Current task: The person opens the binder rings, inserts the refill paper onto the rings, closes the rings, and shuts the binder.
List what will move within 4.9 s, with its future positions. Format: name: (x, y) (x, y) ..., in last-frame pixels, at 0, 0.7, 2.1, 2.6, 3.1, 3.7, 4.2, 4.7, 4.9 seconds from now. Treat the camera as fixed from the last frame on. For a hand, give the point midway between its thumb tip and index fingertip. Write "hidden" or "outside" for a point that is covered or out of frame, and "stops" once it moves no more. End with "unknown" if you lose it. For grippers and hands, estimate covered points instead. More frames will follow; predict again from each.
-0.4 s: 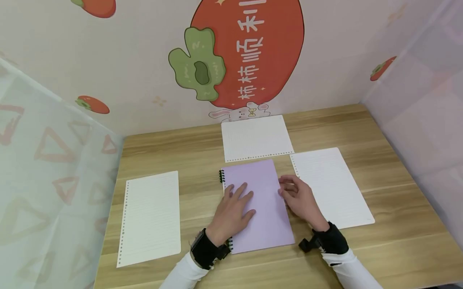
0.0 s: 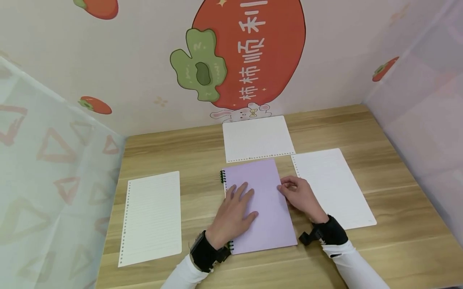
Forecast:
purple ring binder: (259, 206) (254, 203) (236, 205) stops
left hand: (252, 204) (249, 238) (177, 233) (177, 237) (178, 237) (180, 217) (208, 181) (225, 167) (227, 167)
right hand: (276, 186) (267, 179) (264, 201) (264, 201) (264, 201) (264, 196) (253, 172) (235, 167) (231, 166)

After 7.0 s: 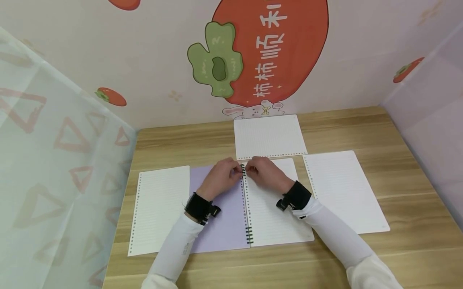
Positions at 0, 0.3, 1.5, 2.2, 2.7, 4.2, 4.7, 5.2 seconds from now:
left hand: (238, 174) (240, 177) (237, 177) (234, 178) (235, 176) (244, 222) (244, 230) (244, 230)
right hand: (243, 172) (241, 175) (240, 177) (239, 177) (240, 176) (245, 220) (246, 230) (246, 229)

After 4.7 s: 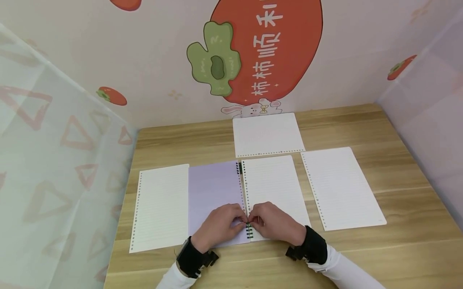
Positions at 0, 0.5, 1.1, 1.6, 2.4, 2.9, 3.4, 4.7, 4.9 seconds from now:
left hand: (243, 225) (244, 225) (243, 226) (245, 240) (246, 241) (247, 241) (246, 241) (244, 240) (242, 240)
right hand: (246, 225) (245, 225) (246, 224) (248, 238) (249, 242) (251, 242) (250, 243) (252, 241) (254, 241)

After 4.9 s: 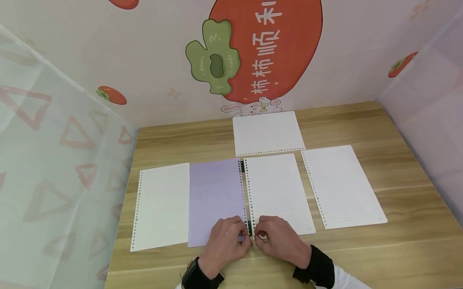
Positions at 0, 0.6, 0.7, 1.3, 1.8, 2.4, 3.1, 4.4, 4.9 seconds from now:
white punched refill sheet: (343, 185) (343, 185) (343, 185) (343, 185) (343, 185) (343, 187) (346, 186) (308, 190) (292, 190)
left hand: (242, 239) (244, 234) (248, 226) (297, 197) (321, 211) (320, 212) (319, 212) (280, 178) (262, 181)
right hand: (254, 240) (256, 233) (262, 222) (320, 176) (350, 177) (354, 179) (368, 188) (335, 185) (315, 183)

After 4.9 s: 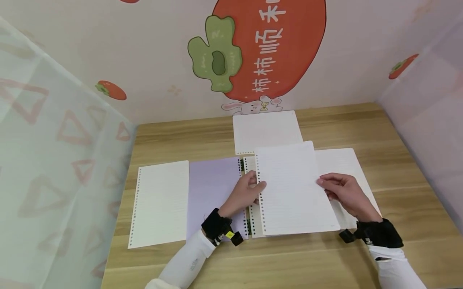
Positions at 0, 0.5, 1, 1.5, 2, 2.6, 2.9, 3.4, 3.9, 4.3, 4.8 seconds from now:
white punched refill sheet: (292, 189) (281, 190) (278, 190) stops
left hand: (262, 180) (243, 177) (246, 178) (247, 180) (247, 197) (254, 224) (253, 227) (253, 231) (253, 230) (273, 219) (316, 208)
right hand: (315, 183) (303, 183) (299, 183) (300, 183) (300, 184) (299, 186) (298, 187) (300, 186) (324, 180) (346, 180) (358, 185)

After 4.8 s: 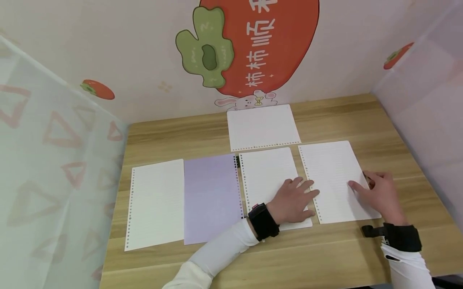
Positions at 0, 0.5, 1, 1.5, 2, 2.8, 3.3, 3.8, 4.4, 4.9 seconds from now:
white punched refill sheet: (337, 181) (338, 181) (340, 180) (345, 177) (325, 178) (291, 182) (280, 184) (274, 184) stops
left hand: (313, 204) (315, 204) (315, 203) (311, 177) (294, 167) (262, 171) (240, 172) (241, 175) stops
right hand: (355, 178) (358, 178) (365, 185) (365, 189) (347, 192) (314, 181) (301, 182) (294, 183) stops

